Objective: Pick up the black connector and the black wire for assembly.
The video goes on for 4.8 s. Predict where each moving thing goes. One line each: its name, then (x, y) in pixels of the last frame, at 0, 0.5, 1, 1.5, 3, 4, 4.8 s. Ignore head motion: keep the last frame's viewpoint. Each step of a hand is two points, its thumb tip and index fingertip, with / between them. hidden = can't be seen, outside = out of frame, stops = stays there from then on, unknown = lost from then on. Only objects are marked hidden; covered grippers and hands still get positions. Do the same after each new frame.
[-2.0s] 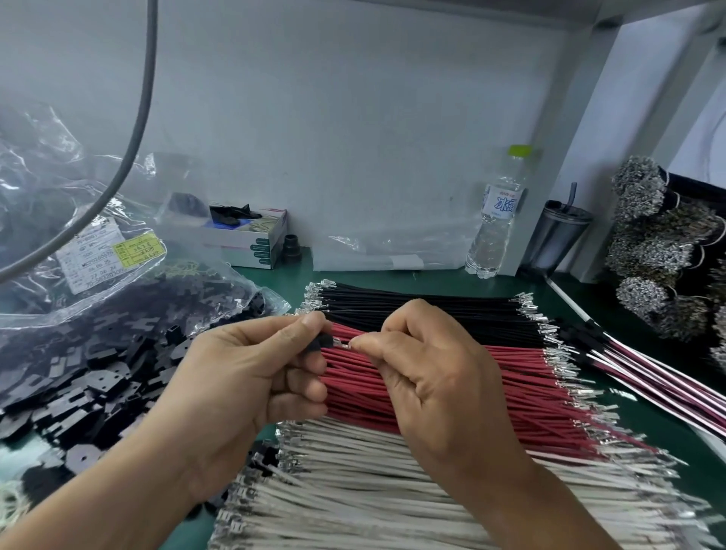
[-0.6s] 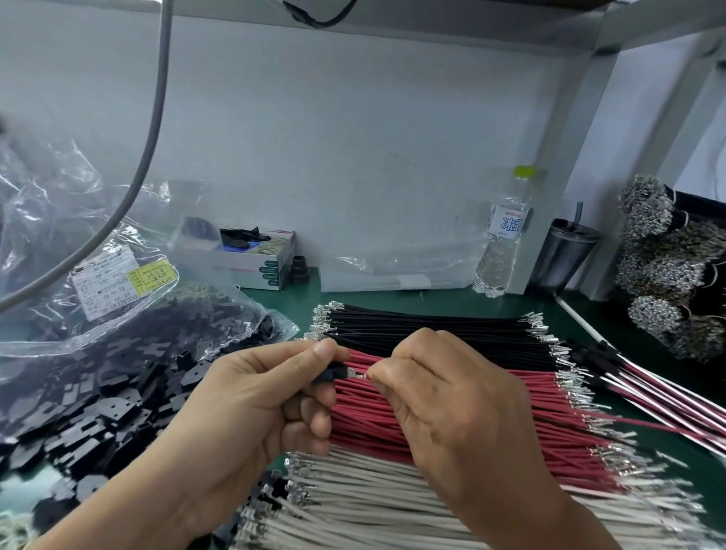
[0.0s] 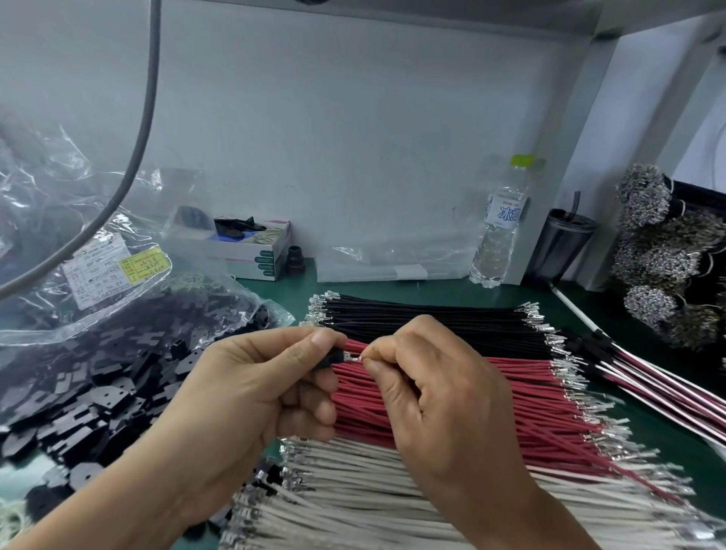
black connector: (332, 356) (333, 370) (329, 356) (322, 349) (314, 344) (328, 348) hidden
red wire: (531, 433) (531, 442) (544, 448) (567, 439) (550, 436) (551, 426) hidden
white wire: hidden hidden hidden hidden (472, 417) (549, 438) (655, 362)
left hand: (333, 348)/(352, 349) (350, 385)/(357, 391) (334, 359)/(332, 397) (330, 362)/(347, 358) (321, 363)/(332, 340) (329, 365)/(346, 341) (231, 401)/(229, 386)
right hand: (371, 350)/(369, 362) (361, 362)/(358, 373) (370, 366)/(372, 377) (375, 362)/(385, 357) (371, 362)/(370, 375) (369, 339)/(380, 354) (679, 381)/(664, 371)

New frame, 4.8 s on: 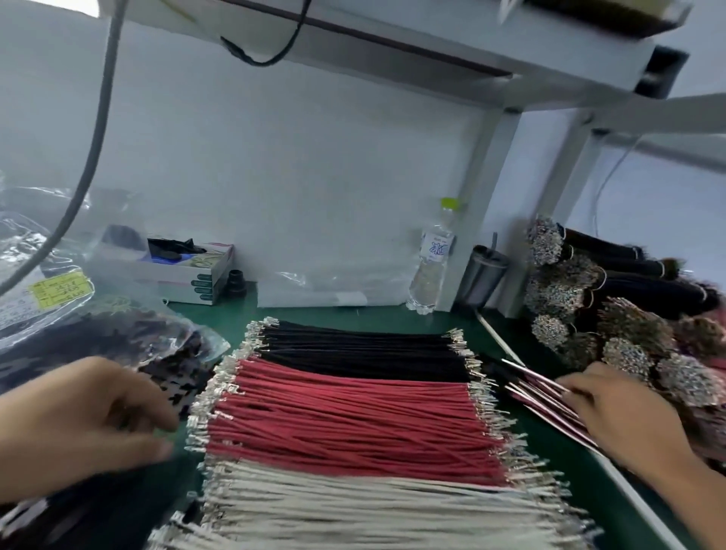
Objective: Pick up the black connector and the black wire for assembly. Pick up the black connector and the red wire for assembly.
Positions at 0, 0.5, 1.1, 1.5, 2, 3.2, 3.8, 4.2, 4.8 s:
black connector: hidden hidden hidden hidden hidden hidden (119, 361) (152, 352) (254, 340)
black wire: hidden hidden hidden hidden hidden (395, 365) (400, 316) (453, 307) (481, 395)
left hand: (153, 434)/(153, 418) (156, 494)/(168, 469) (141, 544)/(178, 498) (147, 518)/(180, 394) (162, 374)/(174, 346) (155, 390)/(169, 386) (146, 351)/(173, 332) (167, 360)/(151, 324) (268, 384)/(280, 338)
right hand: (567, 398)/(557, 390) (326, 338)/(314, 327) (325, 317)/(318, 320) (323, 340)/(316, 344) (306, 352)/(306, 350) (304, 357)/(307, 351) (357, 304)/(344, 288) (398, 289)/(372, 272) (358, 379)/(358, 374)

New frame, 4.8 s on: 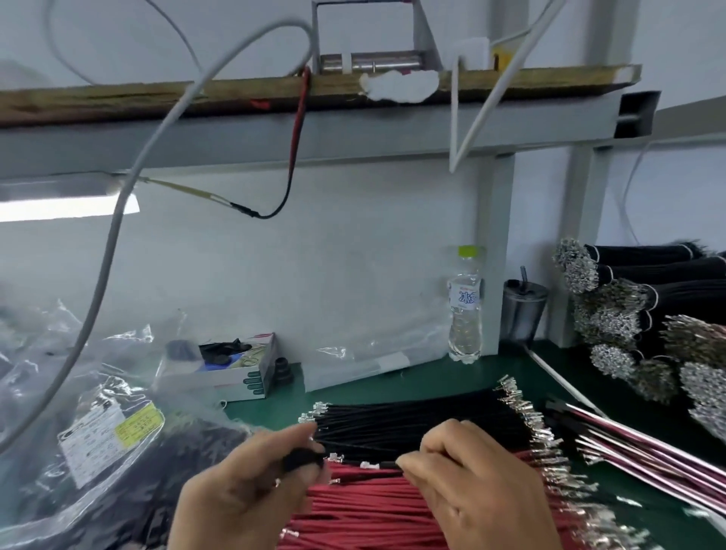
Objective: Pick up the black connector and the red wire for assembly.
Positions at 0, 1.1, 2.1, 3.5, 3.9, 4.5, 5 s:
black connector: (302, 459) (331, 533) (330, 523) (305, 497) (304, 496) (315, 507) (306, 509)
black wire: (539, 482) (521, 529) (515, 533) (488, 484) (507, 502) (504, 524) (487, 519)
left hand: (323, 500)/(324, 456) outside/(347, 525) outside/(342, 513) (305, 529)/(316, 494) (303, 524)/(314, 491) (336, 538)/(329, 486) (321, 531)/(320, 513)
right hand: (408, 476)/(406, 476) (376, 498)/(375, 512) (360, 493)/(365, 499) (372, 492)/(364, 485) (376, 496)/(369, 490) (366, 496)/(363, 502) (358, 524)/(366, 521)

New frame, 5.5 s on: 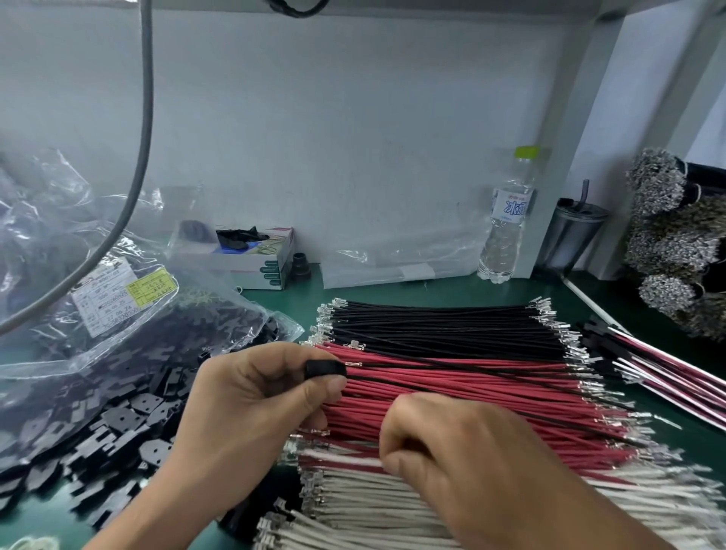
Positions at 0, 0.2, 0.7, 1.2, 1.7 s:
black wire: (522, 403) (554, 401) hidden hidden hidden
red wire: (522, 415) (560, 417) (594, 423) (591, 432) (598, 440)
white wire: (476, 476) (497, 423) (532, 410) (545, 413) (546, 408)
left hand: (341, 392)/(341, 371) (342, 391)/(341, 368) (345, 384)/(333, 363) (339, 392)/(333, 370) (345, 409)/(344, 383)
right hand: (372, 447)/(376, 428) (402, 394)/(392, 391) (410, 390)/(392, 361) (406, 390)/(401, 388) (412, 393)/(402, 391)

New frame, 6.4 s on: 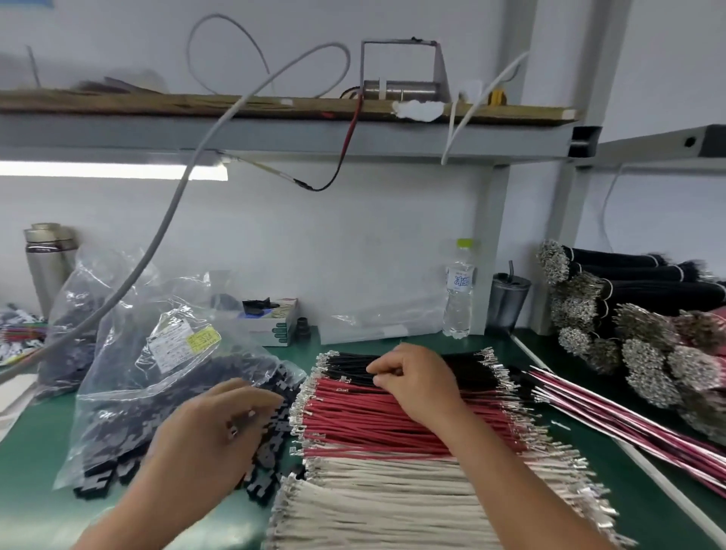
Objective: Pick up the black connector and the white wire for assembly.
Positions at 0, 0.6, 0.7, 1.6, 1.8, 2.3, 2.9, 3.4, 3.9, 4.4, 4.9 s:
black connector: hidden hidden (255, 449) (331, 406) (326, 402) (376, 381) (351, 363) (337, 396) (340, 399) (336, 407) (339, 407)
black wire: hidden (442, 382) (445, 378) (472, 398) (467, 394) (484, 398) (500, 404) (478, 419) (484, 425) stops
left hand: (267, 425)/(288, 411) (286, 447)/(296, 426) (283, 446)/(283, 440) (336, 415)/(349, 401) (330, 403)/(346, 387) (378, 375)/(353, 384) (358, 372)/(368, 353) (334, 402)/(342, 384) (332, 394)/(345, 390) (343, 421)/(345, 403) (345, 419)/(347, 401)
right hand: (369, 371)/(363, 364) (382, 367)/(365, 366) (396, 374)/(377, 371) (404, 391)/(384, 380) (405, 388)/(376, 370) (403, 382)/(394, 373) (410, 380)/(405, 372) (370, 398)/(370, 395) (381, 390)/(380, 388) (372, 401)/(369, 396) (372, 399)/(369, 393)

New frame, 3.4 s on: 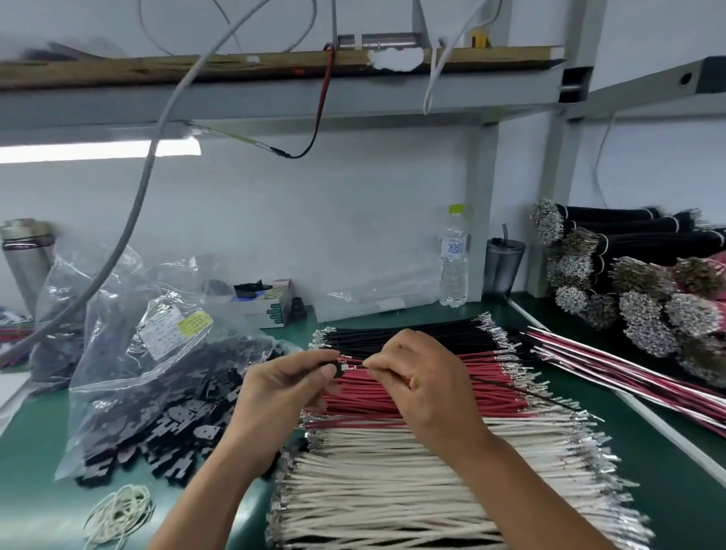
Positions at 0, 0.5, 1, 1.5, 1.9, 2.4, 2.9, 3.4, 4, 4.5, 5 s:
black connector: (334, 369) (337, 371) (333, 379) (336, 378) (335, 381) (338, 389) (340, 383) (308, 354) (315, 352) (328, 367) (337, 379)
black wire: (476, 379) (483, 384) (480, 380) (481, 384) (482, 388) (475, 396) (473, 395) (441, 359) (444, 360) (478, 378) (484, 394)
red wire: hidden hidden hidden hidden hidden hidden hidden hidden (450, 373) (484, 386) (488, 408)
left hand: (331, 375)/(338, 356) (328, 367)/(341, 362) (341, 393)/(342, 374) (342, 390)/(343, 372) (343, 394)/(345, 377) (350, 400)/(353, 383) (348, 392)/(350, 379) (320, 356)/(317, 339) (310, 351)/(311, 341) (323, 367)/(328, 353) (332, 379)/(341, 371)
right hand: (367, 367)/(367, 365) (377, 359)/(376, 357) (369, 370)/(366, 366) (369, 368)/(366, 363) (370, 372)/(365, 370) (357, 385)/(356, 386) (363, 378)/(362, 377) (351, 379)/(344, 368) (348, 368)/(344, 373) (375, 365)/(372, 361) (376, 376)/(377, 387)

